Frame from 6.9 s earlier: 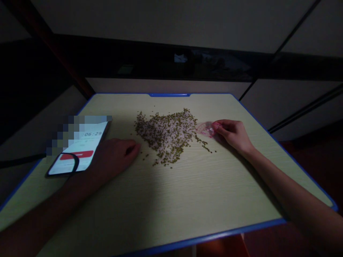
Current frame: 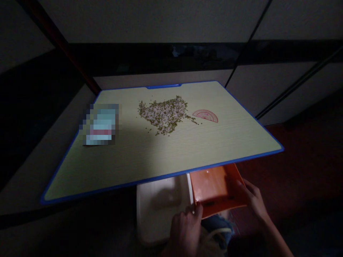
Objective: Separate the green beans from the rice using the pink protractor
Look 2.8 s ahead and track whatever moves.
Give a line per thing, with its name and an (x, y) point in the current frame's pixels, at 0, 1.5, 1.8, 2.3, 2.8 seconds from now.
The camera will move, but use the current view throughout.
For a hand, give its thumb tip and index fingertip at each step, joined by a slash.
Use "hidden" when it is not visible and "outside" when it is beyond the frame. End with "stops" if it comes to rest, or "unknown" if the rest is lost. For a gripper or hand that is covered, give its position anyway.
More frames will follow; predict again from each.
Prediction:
orange plastic bin: (217, 188) (222, 193) (226, 193) (226, 192) (221, 190)
right hand: (234, 183)/(231, 181) (243, 186)/(237, 183) (248, 188)/(242, 184) (248, 188)/(242, 184) (241, 185)/(236, 182)

